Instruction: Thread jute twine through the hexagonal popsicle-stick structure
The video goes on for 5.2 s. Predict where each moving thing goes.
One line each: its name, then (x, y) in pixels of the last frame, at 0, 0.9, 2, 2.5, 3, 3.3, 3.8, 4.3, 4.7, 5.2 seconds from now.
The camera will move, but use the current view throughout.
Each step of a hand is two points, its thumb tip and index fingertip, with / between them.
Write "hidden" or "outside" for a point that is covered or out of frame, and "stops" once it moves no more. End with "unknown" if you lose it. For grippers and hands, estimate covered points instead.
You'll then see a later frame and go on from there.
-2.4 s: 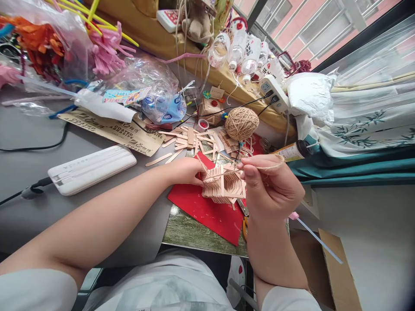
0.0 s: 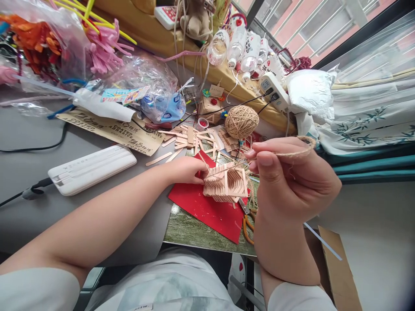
hexagonal popsicle-stick structure: (226, 184) (226, 184) (225, 182) (225, 181) (224, 181) (224, 181) (229, 182) (237, 184) (230, 184) (232, 182)
strand of jute twine: (285, 155) (289, 149) (272, 153) (268, 151) (339, 137) (296, 181) (274, 199) (262, 200) (224, 165) (205, 163)
left hand: (203, 183)/(202, 180) (204, 182)/(202, 182) (207, 182)/(211, 173) (208, 180)/(211, 175) unknown
right hand: (252, 159)/(253, 154) (264, 147)/(254, 151) (273, 156)/(276, 164) (276, 155)/(269, 159) (322, 140)/(306, 146) (395, 182)/(381, 179) (308, 208)/(306, 201) (273, 206)/(267, 205) (241, 190)/(237, 186) (251, 193)/(250, 187)

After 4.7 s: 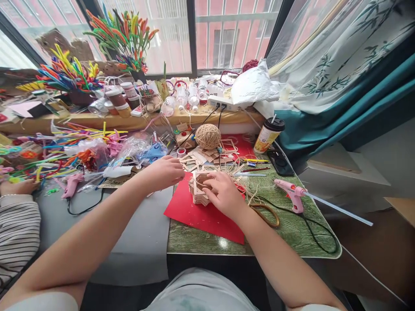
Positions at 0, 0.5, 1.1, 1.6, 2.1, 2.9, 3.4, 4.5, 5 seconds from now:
strand of jute twine: (189, 175) (186, 180) (188, 177) (208, 153) (183, 121) (184, 180) (204, 159) (188, 160) (187, 164)
left hand: (181, 178)/(179, 181) (186, 168)/(181, 171) (188, 156)/(187, 158) (182, 159)/(180, 157) (171, 163)/(169, 162) (173, 164)/(172, 163) (199, 194)/(203, 166) (187, 200)/(192, 177) (178, 186)/(183, 186)
right hand: (206, 189)/(203, 187) (212, 188)/(210, 184) (231, 176)/(229, 178) (234, 147)/(235, 149) (202, 111)/(202, 111) (223, 200)/(222, 191) (208, 158)/(206, 163) (204, 146)/(202, 151) (188, 142)/(191, 145)

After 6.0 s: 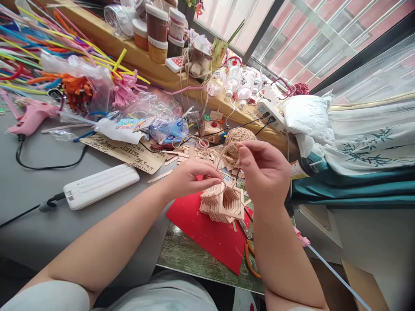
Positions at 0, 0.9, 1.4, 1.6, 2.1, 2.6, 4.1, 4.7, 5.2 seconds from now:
strand of jute twine: (222, 157) (218, 171) (214, 167) (213, 167) (211, 166) (216, 158) (207, 167) (210, 167) (213, 173)
left hand: (221, 183)/(222, 185) (219, 179)/(219, 181) (215, 176)/(217, 179) (210, 171)/(209, 176) (214, 185)/(202, 183) (214, 187)/(206, 187) (195, 176)/(191, 180) (194, 189)/(202, 186) (196, 188)/(195, 188)
right hand: (245, 150)/(243, 146) (212, 179)/(209, 179) (212, 172)/(211, 171) (213, 171)/(212, 172) (213, 168)/(213, 169) (219, 164)/(219, 165) (216, 157)/(217, 157) (218, 162)/(218, 164) (225, 162)/(224, 163)

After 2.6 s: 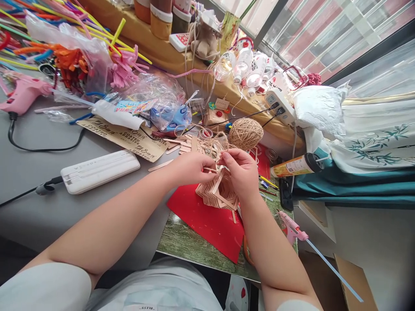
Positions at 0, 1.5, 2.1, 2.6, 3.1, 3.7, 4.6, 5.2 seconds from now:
strand of jute twine: (220, 147) (210, 156) (213, 156) (216, 163) (223, 160) (224, 163) (228, 155) (229, 157)
left hand: (216, 177)/(208, 177) (197, 166)/(193, 170) (196, 178)/(203, 177) (198, 178)/(197, 178) stops
right hand: (224, 154)/(223, 154) (221, 145)/(222, 146) (224, 151)/(223, 152) (230, 151)/(229, 153) (235, 155)/(233, 155) (240, 158)/(238, 160) (238, 158)/(236, 157) (237, 154)/(236, 153)

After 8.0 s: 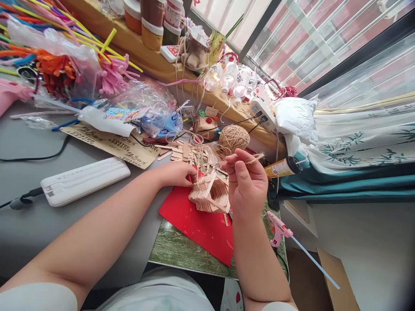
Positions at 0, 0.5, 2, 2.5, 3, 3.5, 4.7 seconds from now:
hexagonal popsicle-stick structure: (209, 193) (212, 194) (215, 195) (217, 194) (220, 192) stops
strand of jute twine: (224, 163) (225, 168) (233, 198) (232, 196) (248, 192) (250, 194) (205, 230)
left hand: (192, 186)/(195, 184) (200, 158)/(201, 160) (205, 191)/(208, 180) (210, 188)/(207, 180) (210, 180)/(204, 179) (209, 175)/(205, 176) (221, 211)/(223, 209)
right hand: (239, 163)/(237, 153) (248, 163)/(244, 158) (258, 207)/(252, 204) (253, 202)/(246, 200) (296, 207)/(287, 204) (293, 213)/(286, 207) (256, 219)/(253, 219)

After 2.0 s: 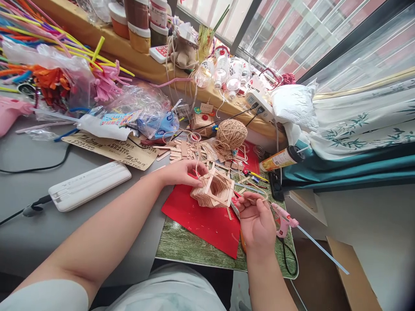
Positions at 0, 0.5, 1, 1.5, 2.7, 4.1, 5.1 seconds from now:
hexagonal popsicle-stick structure: (213, 189) (215, 188) (219, 187) (220, 189) (223, 188) (209, 183) (209, 183)
strand of jute twine: (233, 192) (232, 190) (248, 184) (250, 187) (208, 225) stops
left hand: (204, 187)/(207, 176) (208, 183)/(206, 176) (208, 175)/(203, 175) (207, 171)/(204, 172) (222, 205)/(224, 203) (188, 185)/(188, 183) (188, 187)/(190, 185)
right hand: (258, 199)/(252, 196) (253, 194)/(246, 193) (296, 195)/(288, 193) (294, 202)/(288, 196) (260, 211)/(257, 211) (283, 230)/(283, 223) (284, 235)/(285, 227)

